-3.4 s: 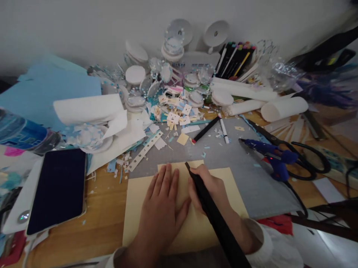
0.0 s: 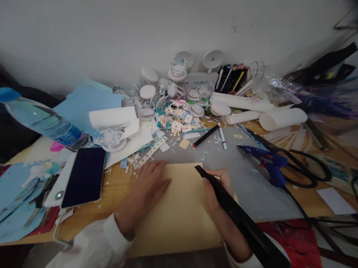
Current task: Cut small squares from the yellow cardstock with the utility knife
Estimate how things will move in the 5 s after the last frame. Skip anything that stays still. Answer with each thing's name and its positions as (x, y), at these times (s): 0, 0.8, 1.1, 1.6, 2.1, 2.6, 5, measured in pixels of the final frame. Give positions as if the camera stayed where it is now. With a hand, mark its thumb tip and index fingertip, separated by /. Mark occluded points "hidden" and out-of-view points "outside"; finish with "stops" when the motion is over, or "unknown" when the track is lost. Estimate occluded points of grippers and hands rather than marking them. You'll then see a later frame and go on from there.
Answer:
yellow cardstock sheet: (182, 208) (181, 208) (182, 203) (183, 203) (182, 201) (180, 201) (178, 197)
black utility knife: (238, 214) (277, 204) (237, 184) (232, 176) (227, 188) (219, 192) (209, 176)
left hand: (168, 179)/(169, 163) (167, 171)/(168, 169) (167, 172)/(168, 164) (174, 168)/(172, 164) (175, 166)/(170, 173) (175, 164)/(170, 170) (173, 166)/(173, 170)
right hand: (206, 179)/(206, 178) (230, 167)/(233, 159) (199, 160)/(199, 148) (198, 156)/(199, 146) (198, 165)/(194, 157) (197, 173)/(192, 173) (200, 173)/(197, 168)

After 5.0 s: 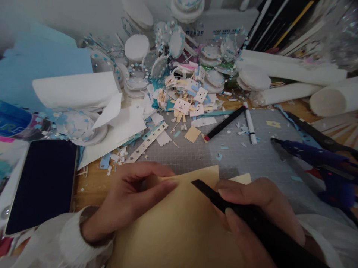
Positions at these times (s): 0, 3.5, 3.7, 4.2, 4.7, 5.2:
yellow cardstock sheet: (182, 227) (195, 265) (195, 258) (191, 239) (187, 239) (189, 231)
black utility knife: (257, 229) (270, 174) (274, 174) (302, 200) (291, 215) (283, 208)
right hand: (228, 208)/(226, 202) (210, 156)/(212, 159) (211, 156)/(212, 156) (222, 156)/(222, 152) (222, 164)/(217, 152) (228, 170)/(221, 159)

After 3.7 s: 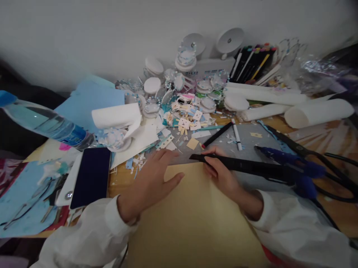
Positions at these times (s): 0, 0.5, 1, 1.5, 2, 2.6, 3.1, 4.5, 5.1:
yellow cardstock sheet: (193, 217) (192, 213) (188, 206) (189, 199) (188, 199) (187, 202) (186, 205) (187, 195) (187, 192)
black utility knife: (243, 166) (256, 179) (242, 182) (237, 177) (237, 177) (242, 184) (235, 185) (224, 180) (222, 180)
left hand: (182, 173)/(182, 159) (177, 177)/(178, 165) (182, 171)/(177, 171) (184, 167)/(183, 171) (184, 167)/(184, 172) (185, 173)/(189, 176) (186, 173)/(185, 179) (183, 169)/(184, 171) (184, 169)/(185, 172)
right hand: (204, 156)/(205, 157) (211, 155)/(212, 154) (210, 160)/(206, 152) (212, 162)/(209, 156) (211, 160)/(208, 157) (206, 164)/(201, 161) (197, 165)/(195, 164) (200, 171)/(200, 162) (200, 173)/(201, 164)

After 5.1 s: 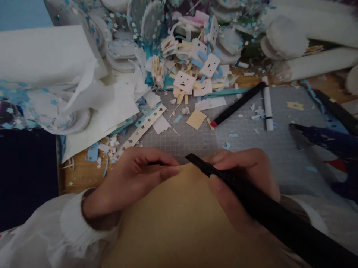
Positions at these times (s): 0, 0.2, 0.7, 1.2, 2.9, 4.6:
yellow cardstock sheet: (187, 223) (187, 227) (189, 229) (191, 231) (188, 243) (186, 240)
black utility knife: (271, 216) (271, 221) (265, 226) (279, 227) hidden (269, 250)
left hand: (182, 170)/(182, 173) (179, 171)/(180, 174) (182, 172)/(182, 175) (182, 171)/(182, 173) (184, 181)/(184, 188) (180, 181)/(182, 181)
right hand: (211, 180)/(219, 170) (212, 183)/(219, 172) (209, 184)/(217, 176) (217, 183)/(238, 171) unknown

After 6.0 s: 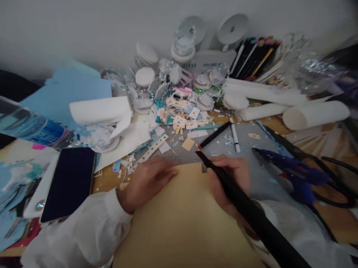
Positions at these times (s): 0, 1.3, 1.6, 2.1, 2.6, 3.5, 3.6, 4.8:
yellow cardstock sheet: (183, 220) (184, 209) (183, 206) (183, 202) (183, 200) (184, 207) (184, 207) (183, 201)
black utility knife: (251, 212) (241, 183) (228, 175) (213, 162) (211, 161) (222, 164) (222, 164) (214, 160)
left hand: (175, 173)/(177, 167) (177, 248)/(182, 189) (168, 223)/(182, 189) (173, 213)/(182, 191) (171, 206)/(180, 188) (181, 214)/(182, 182) (181, 214)/(182, 182) (178, 204)/(179, 182)
right hand: (210, 172)/(217, 165) (205, 162)/(201, 161) (205, 164)/(199, 159) (207, 162)/(199, 157) (209, 161)/(200, 157) (208, 158)/(200, 161) (208, 158)/(200, 161) (212, 159)/(201, 160)

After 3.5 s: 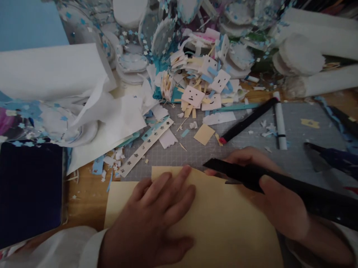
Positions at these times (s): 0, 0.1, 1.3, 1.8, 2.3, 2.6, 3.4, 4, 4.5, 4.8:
yellow cardstock sheet: (196, 231) (196, 231) (197, 225) (197, 224) (197, 225) (197, 226) (196, 225) (191, 222) stops
black utility knife: (288, 192) (289, 192) (268, 180) (260, 183) (255, 182) (259, 182) (265, 184) (318, 216) (319, 222) outside
left hand: (191, 238)/(193, 190) (191, 239)/(193, 191) (188, 224)/(188, 191) (186, 226)/(187, 192) (186, 224)/(187, 190) (188, 226)/(188, 191) (185, 224)/(187, 191) (175, 240)/(188, 215) (172, 256)/(174, 216) (171, 258)/(174, 214)
right hand: (255, 175)/(228, 169) (256, 176)/(227, 169) (264, 177)/(232, 170) (248, 186)/(220, 169) (250, 187)/(218, 173) (250, 184)/(220, 173) (250, 187)/(225, 177) (240, 173)/(222, 171) (248, 174)/(227, 167) (263, 171)/(278, 167)

